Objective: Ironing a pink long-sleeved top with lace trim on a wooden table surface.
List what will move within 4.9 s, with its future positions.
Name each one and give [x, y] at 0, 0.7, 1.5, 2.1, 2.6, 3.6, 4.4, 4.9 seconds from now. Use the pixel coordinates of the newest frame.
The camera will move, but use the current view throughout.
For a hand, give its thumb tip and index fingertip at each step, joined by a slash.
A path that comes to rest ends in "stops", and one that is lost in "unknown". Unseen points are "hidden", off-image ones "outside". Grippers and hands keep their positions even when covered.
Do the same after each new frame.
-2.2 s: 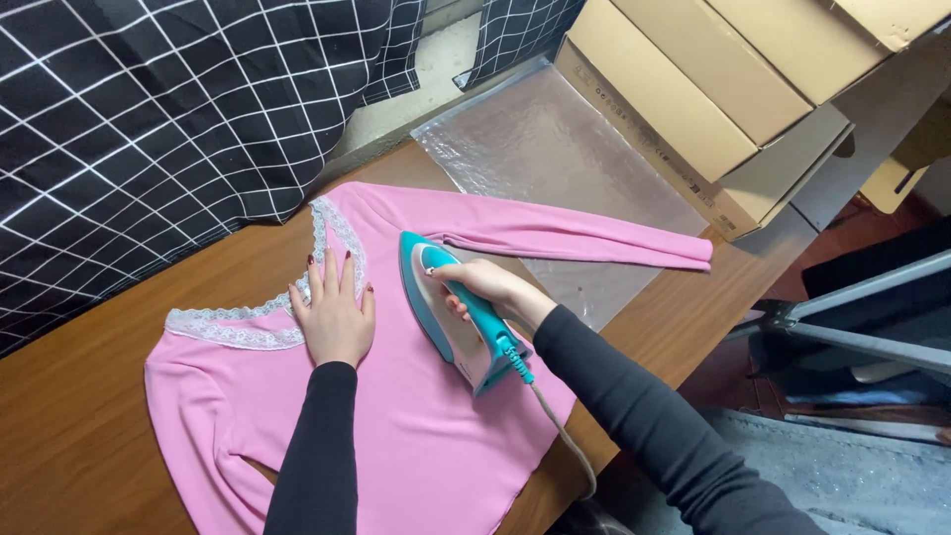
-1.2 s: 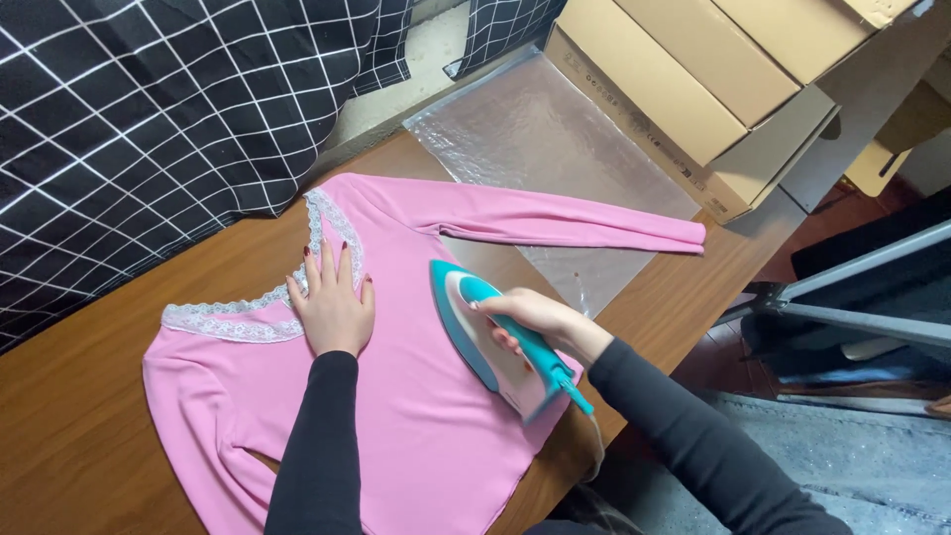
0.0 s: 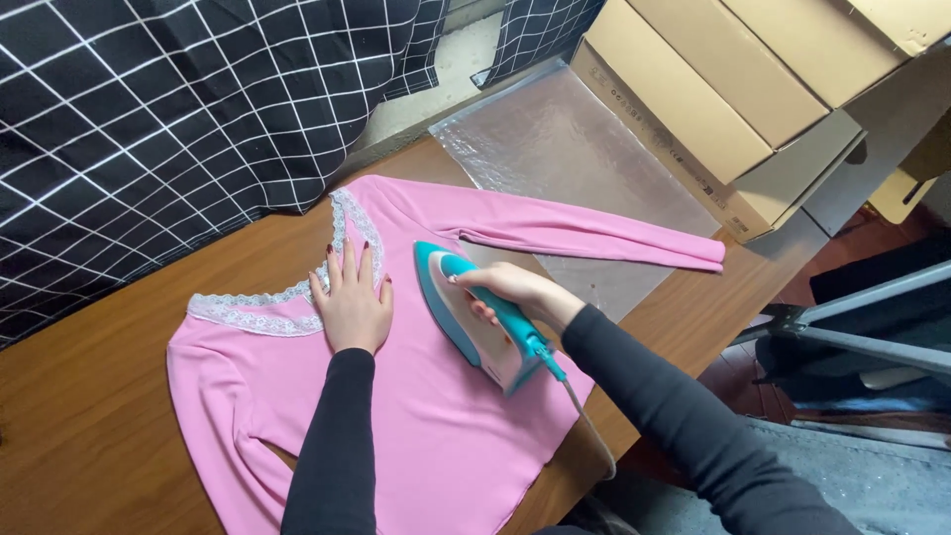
teal and white steam iron: [478, 317] [477, 328] [463, 335] [498, 368] [467, 320] [519, 345] [537, 372] [529, 351]
left hand: [385, 278]/[368, 250] [369, 299]/[352, 270] [365, 300]/[349, 272] [366, 300]/[349, 270] [367, 300]/[350, 270] [402, 294]/[383, 265] stops
right hand: [454, 287]/[468, 300] [454, 304]/[470, 319] [439, 309]/[458, 326] [475, 349]/[496, 366] [439, 289]/[454, 304] [491, 314]/[506, 334] [513, 343]/[527, 364] [508, 322]/[522, 340]

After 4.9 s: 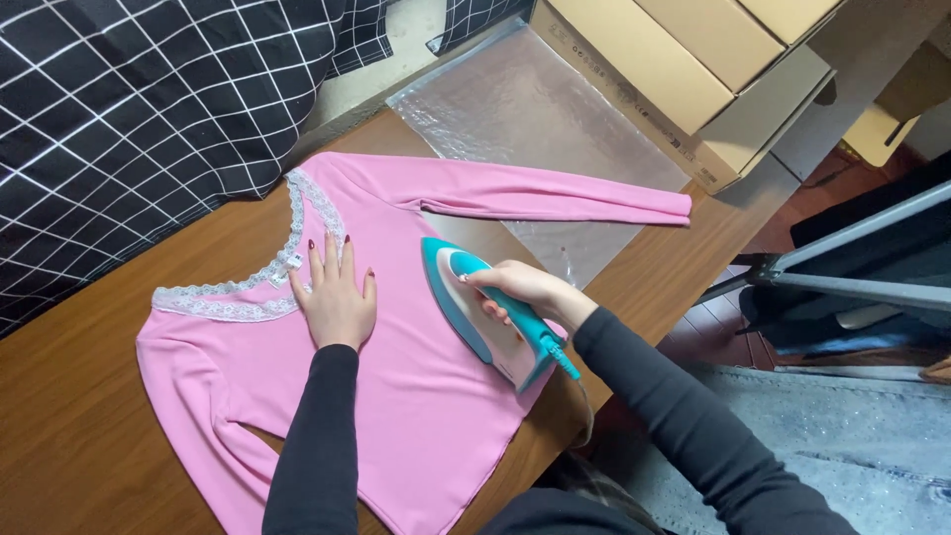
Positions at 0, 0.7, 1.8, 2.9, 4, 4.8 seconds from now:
teal and white steam iron: [489, 314] [510, 337] [559, 384] [486, 353] [513, 377] [485, 353]
left hand: [369, 271]/[348, 243] [400, 351]/[365, 322] [394, 379]/[363, 345] [357, 328]/[320, 301] stops
right hand: [467, 287]/[482, 303] [486, 314]/[504, 329] [532, 362]/[552, 382] [459, 327]/[481, 346] [491, 359]/[512, 376] [461, 333]/[482, 348]

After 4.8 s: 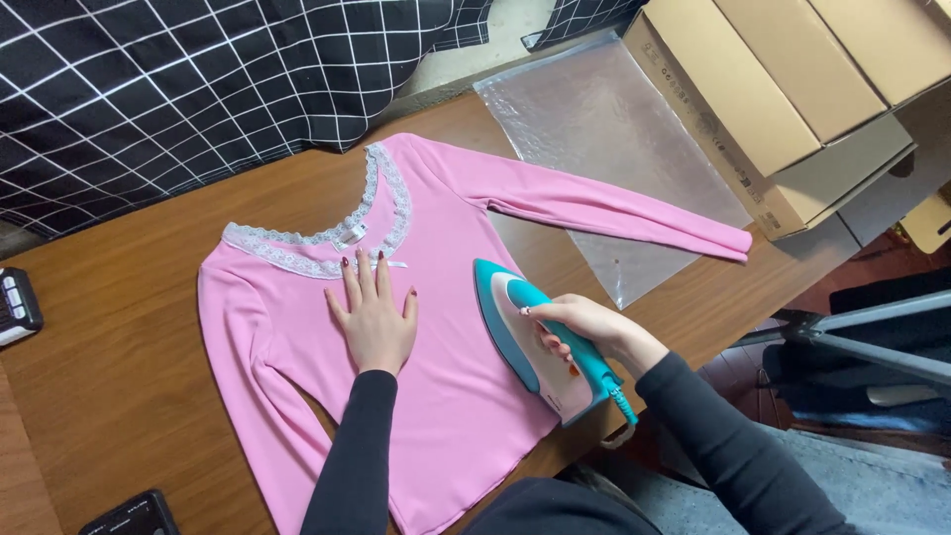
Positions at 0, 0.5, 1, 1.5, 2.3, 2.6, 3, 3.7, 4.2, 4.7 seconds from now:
teal and white steam iron: [541, 340] [471, 265] [460, 271] [459, 274] [473, 286] [483, 300] [480, 294] [500, 311] [548, 364] [548, 364]
right hand: [521, 316]/[538, 335] [444, 229]/[459, 243] [438, 241]/[454, 256] [435, 245]/[451, 258] [449, 260]/[470, 276] [464, 279]/[482, 296] [457, 265]/[475, 283] [479, 282]/[496, 300] [532, 339]/[551, 362] [529, 340]/[549, 363]

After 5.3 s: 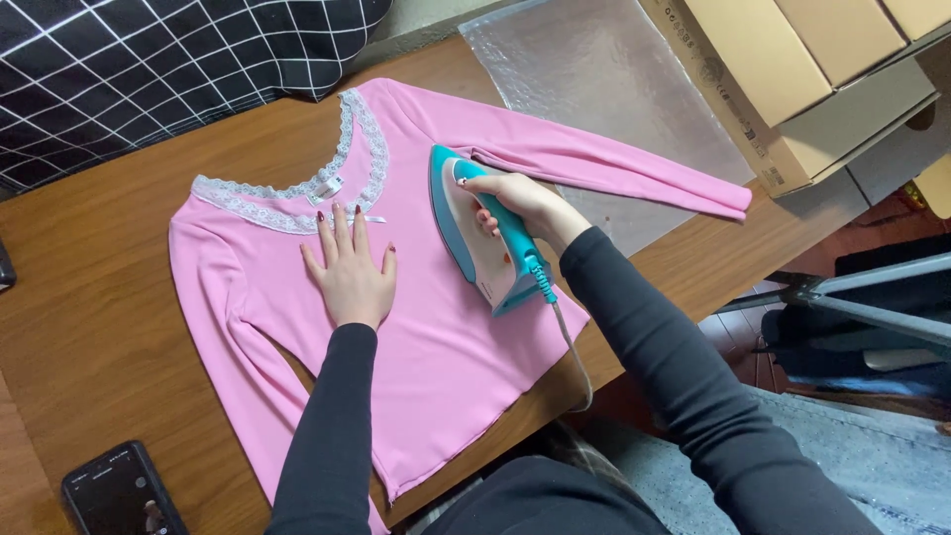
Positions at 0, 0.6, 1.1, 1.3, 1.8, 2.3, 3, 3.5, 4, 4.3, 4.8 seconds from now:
teal and white steam iron: [483, 232] [501, 238] [561, 334] [548, 314] [559, 340] [476, 291] [430, 254] [404, 207] [412, 202] [414, 195] [430, 240]
left hand: [389, 248]/[359, 214] [389, 247]/[360, 215] [390, 247]/[359, 215] [390, 248]/[359, 216] [390, 249]/[360, 215] [389, 248]/[360, 213] [374, 261]/[342, 231] [372, 259]/[340, 231] [382, 182]/[402, 201] [403, 146]/[428, 163] [423, 186]/[439, 212]
right hand: [461, 188]/[472, 208] [482, 198]/[491, 218] [546, 310]/[566, 338] [528, 285]/[544, 312] [543, 317]/[559, 343] [449, 264]/[466, 283] [394, 216]/[410, 233] [365, 162]/[379, 185] [381, 111]/[378, 89] [383, 127]/[361, 103] [384, 132]/[364, 103]

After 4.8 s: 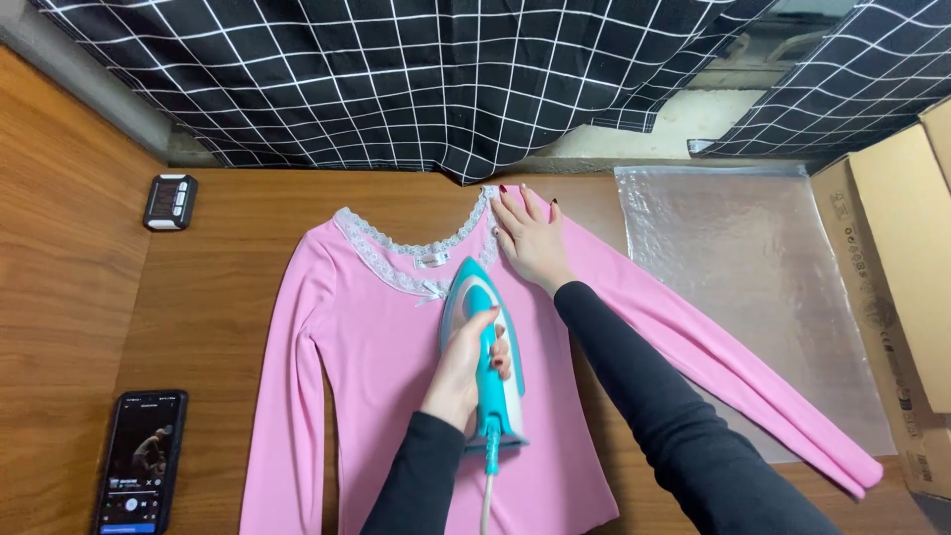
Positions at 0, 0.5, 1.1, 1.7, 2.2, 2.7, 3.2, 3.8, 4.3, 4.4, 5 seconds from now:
teal and white steam iron: [483, 354] [487, 313] [485, 305] [481, 302] [478, 344] [474, 369] [479, 323] [477, 336] [477, 369] stops
left hand: [500, 303]/[504, 331] [503, 258]/[503, 282] [503, 248]/[502, 271] [502, 246]/[500, 267] [502, 293]/[500, 317] [498, 324]/[495, 352] [498, 269]/[498, 294] [499, 286]/[498, 313] [500, 322]/[497, 356] [500, 316]/[495, 348] [491, 320]/[490, 350]

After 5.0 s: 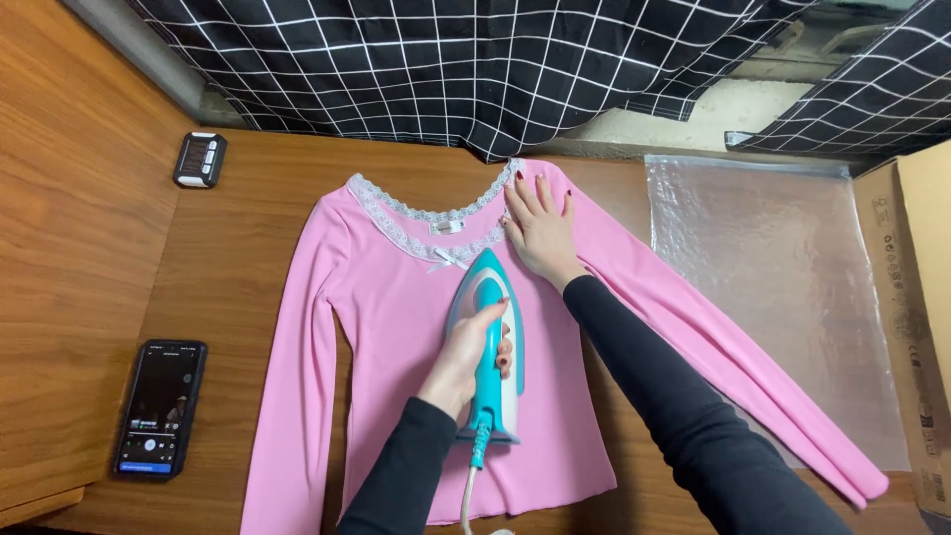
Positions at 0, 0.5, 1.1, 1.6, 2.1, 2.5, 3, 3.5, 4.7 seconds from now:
teal and white steam iron: [486, 345] [492, 288] [497, 306] [496, 397] [490, 361] [492, 412] [493, 439] [490, 369] [487, 442]
left hand: [509, 301]/[507, 332] [510, 230]/[510, 256] [516, 245]/[516, 274] [523, 358]/[511, 396] [513, 315]/[514, 341] [520, 365]/[521, 392] [519, 393]/[519, 422] [508, 315]/[512, 337] [517, 396]/[519, 423]
right hand: [505, 220]/[506, 188] [508, 216]/[506, 185] [507, 216]/[506, 186] [506, 218]/[506, 186] [506, 218]/[505, 189] [502, 230]/[504, 199] [497, 254]/[499, 219] stops

